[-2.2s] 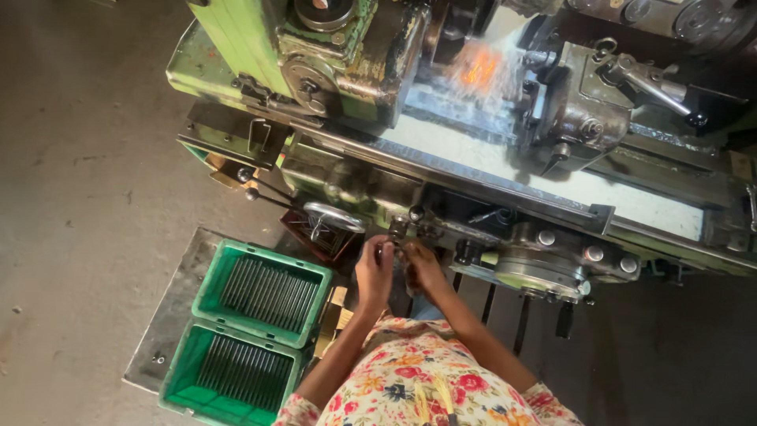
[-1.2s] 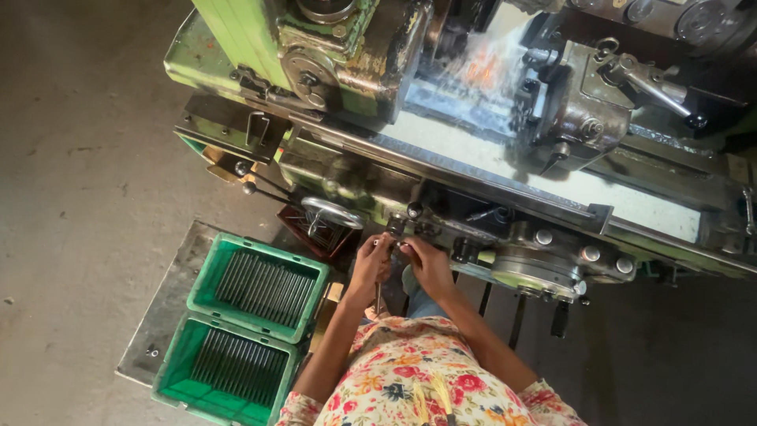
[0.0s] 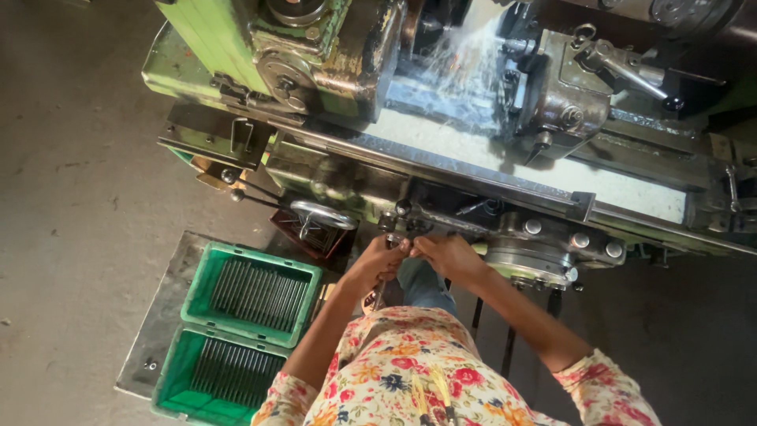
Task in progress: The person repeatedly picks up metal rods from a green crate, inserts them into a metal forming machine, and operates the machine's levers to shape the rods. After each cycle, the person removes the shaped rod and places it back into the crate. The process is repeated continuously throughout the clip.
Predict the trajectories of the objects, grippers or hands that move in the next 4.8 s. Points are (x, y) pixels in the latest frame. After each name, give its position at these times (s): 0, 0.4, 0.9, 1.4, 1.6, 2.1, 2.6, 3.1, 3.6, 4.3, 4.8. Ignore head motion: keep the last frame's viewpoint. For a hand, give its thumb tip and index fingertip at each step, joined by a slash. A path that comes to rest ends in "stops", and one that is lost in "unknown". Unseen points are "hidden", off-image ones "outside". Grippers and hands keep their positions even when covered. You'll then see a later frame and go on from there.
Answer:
chrome tailstock lever with black knob: (634, 78) (634, 78) (634, 78) (634, 78) (634, 78) (645, 69) (644, 68) (635, 67) (640, 63) (642, 59) (649, 58)
steel rod: (382, 279) (406, 228) (461, 137) (519, 79) (509, 77) (509, 24) outside outside stops
small metal clamp ring (drive dog): (394, 241) (409, 206) (472, 107) (539, 39) (534, 18) outside outside outside outside hidden hidden
small dark tightening key: hidden (443, 211) (514, 119) (581, 46) hidden hidden hidden hidden hidden hidden hidden
left hand: (410, 245)/(407, 253) (426, 205)/(424, 220) (489, 112)/(486, 130) (560, 35)/(550, 61) (550, 18)/(534, 41) outside outside outside outside outside unknown
right hand: (422, 259)/(421, 251) (435, 210)/(448, 209) (502, 111)/(514, 120) (573, 38)/(582, 60) (663, 43)/(644, 71) (687, 35)/(700, 34) (698, 25)/(711, 27) (687, 28)/(702, 27) (692, 28)/(707, 27) (692, 27)/(708, 25) (682, 29)/(696, 30)

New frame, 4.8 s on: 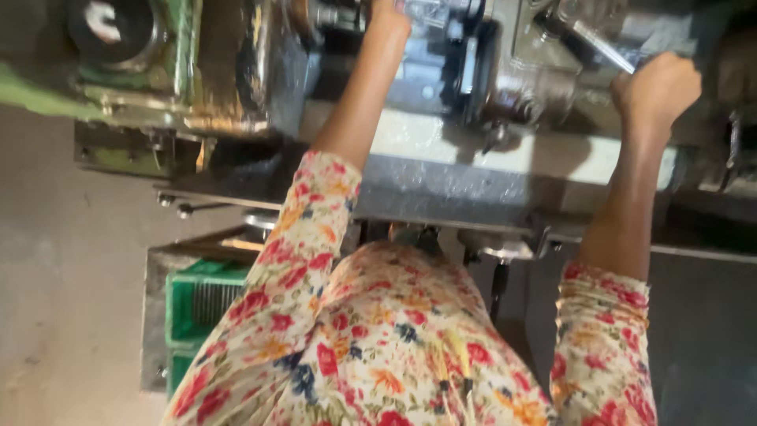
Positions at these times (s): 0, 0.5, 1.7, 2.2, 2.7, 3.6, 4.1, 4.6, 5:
chrome tailstock lever with black knob: (608, 51) (622, 42) (613, 34) (598, 44) (614, 46) stops
steel rod: (412, 10) (410, 19) (403, 3) (378, 8) (350, 14) (248, 241) (317, 249) (320, 280) (317, 266)
steel rod: (418, 24) (417, 28) outside hidden hidden (375, 43) hidden hidden hidden
small metal clamp ring (drive dog): hidden (372, 20) outside hidden hidden hidden hidden hidden hidden
small metal clamp ring (drive dog): (372, 4) (381, 10) (355, 21) hidden hidden (253, 231) (325, 236) (328, 266) (322, 253)
right hand: (620, 85)/(638, 85) (653, 70)/(669, 64) (647, 54)/(661, 50) (618, 81)/(632, 77) (697, 244)/(737, 256) (331, 279)/(337, 274) (317, 280)/(315, 297) (324, 312)/(322, 324) (306, 323)/(309, 330)

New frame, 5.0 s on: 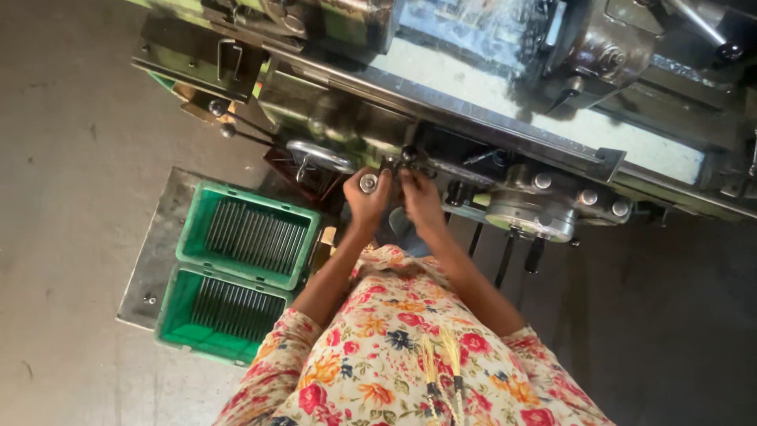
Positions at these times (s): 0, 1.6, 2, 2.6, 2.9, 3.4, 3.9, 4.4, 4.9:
steel rod: hidden hidden hidden hidden (411, 162) (390, 172) (367, 184) (367, 222) (382, 193)
small metal clamp ring (drive dog): (368, 182) (434, 218) (433, 219) (417, 165) (421, 156) (401, 164) (379, 173) (374, 191) (383, 177)
left hand: (385, 171)/(380, 185) (226, 266)/(213, 263) unknown
right hand: (404, 171)/(401, 183) (444, 216)/(448, 213) (442, 218)/(448, 215) (420, 172)/(427, 172) (427, 157)/(437, 157) (434, 185)/(432, 192) (417, 184)/(416, 195) (413, 205)/(404, 198) (410, 183)/(417, 176)

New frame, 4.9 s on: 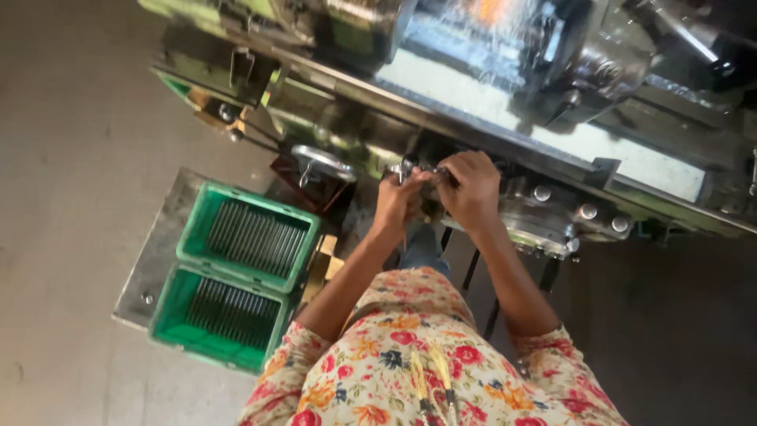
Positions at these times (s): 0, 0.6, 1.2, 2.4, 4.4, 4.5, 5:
chrome tailstock lever with black knob: (686, 35) (686, 35) (686, 35) (691, 18) stops
steel rod: (401, 189) (427, 192) (488, 97) (498, 28) outside outside outside
small metal clamp ring (drive dog): (403, 170) (425, 143) (500, 69) outside outside outside outside
small dark tightening key: (440, 173) (455, 138) (537, 81) hidden hidden hidden hidden
left hand: (421, 177)/(417, 184) (435, 144)/(432, 158) (516, 68)/(490, 97) outside outside outside outside
right hand: (433, 175)/(441, 166) (454, 139)/(457, 132) (532, 82)/(544, 80) (696, 44)/(718, 45) (721, 43)/(729, 40) (718, 38)/(730, 36) (713, 39)/(727, 35)

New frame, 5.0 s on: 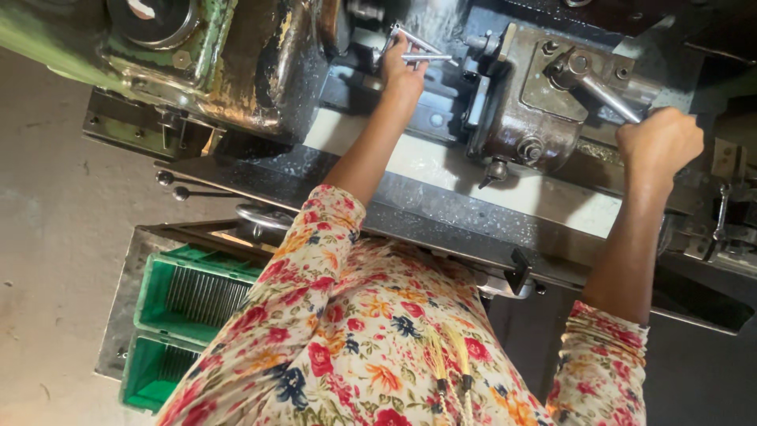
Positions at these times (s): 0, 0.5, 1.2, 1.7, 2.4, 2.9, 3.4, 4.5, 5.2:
chrome tailstock lever with black knob: (609, 98) (617, 98) (615, 97) (607, 97) (592, 109) (590, 106) (600, 106) stops
steel rod: (421, 44) (432, 47) (415, 47) (419, 37) (419, 37) (414, 36) (384, 58) (253, 234) (248, 308)
steel rod: (421, 58) (428, 60) (412, 34) (420, 27) (421, 27) (416, 27) (417, 26) hidden hidden
small metal clamp ring (drive dog): (395, 30) (407, 31) (379, 41) hidden hidden hidden (360, 42) (249, 235) (242, 313)
small metal clamp ring (drive dog): (380, 57) (388, 57) (393, 20) (382, 20) (380, 20) (377, 18) (379, 16) hidden hidden
left hand: (399, 16)/(400, 16) (411, 15)/(412, 15) (398, 8)/(400, 14) (393, 4)/(400, 8) (392, 6)/(397, 12) (391, 3)/(394, 8) (370, 9)/(384, 20) (269, 223)/(268, 234) (256, 301)/(239, 308)
right hand: (638, 128)/(654, 122) (641, 125)/(660, 121) (645, 129)/(661, 125) (635, 127)/(652, 127) (611, 144)/(619, 146) (614, 136)/(626, 139) (683, 333)/(674, 312) (312, 226)/(305, 235) (290, 279)/(287, 294)

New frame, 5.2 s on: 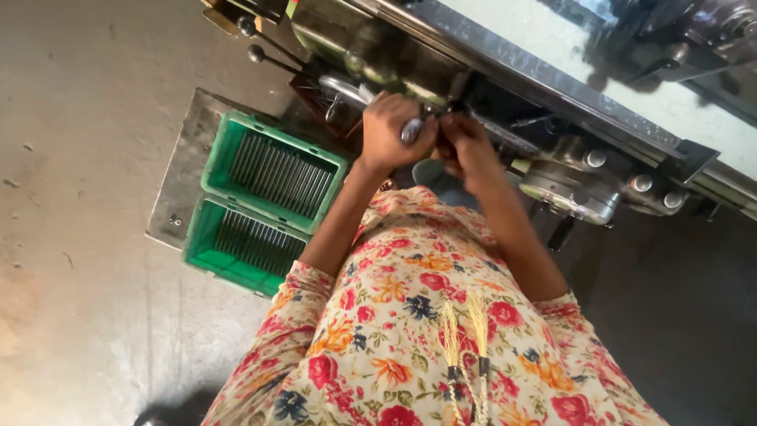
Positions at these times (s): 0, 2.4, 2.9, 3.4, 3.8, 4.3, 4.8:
steel rod: hidden hidden hidden (414, 129) (398, 164) (397, 161) (376, 157)
small metal clamp ring (drive dog): (412, 130) (536, 198) (499, 195) (437, 113) (416, 121) (407, 153) (385, 117)
right hand: (446, 115)/(440, 131) (544, 194)/(550, 191) (503, 196)/(508, 193) (453, 121)/(459, 120) (423, 134)/(427, 130) (414, 149)/(419, 162) (425, 129)/(427, 123)

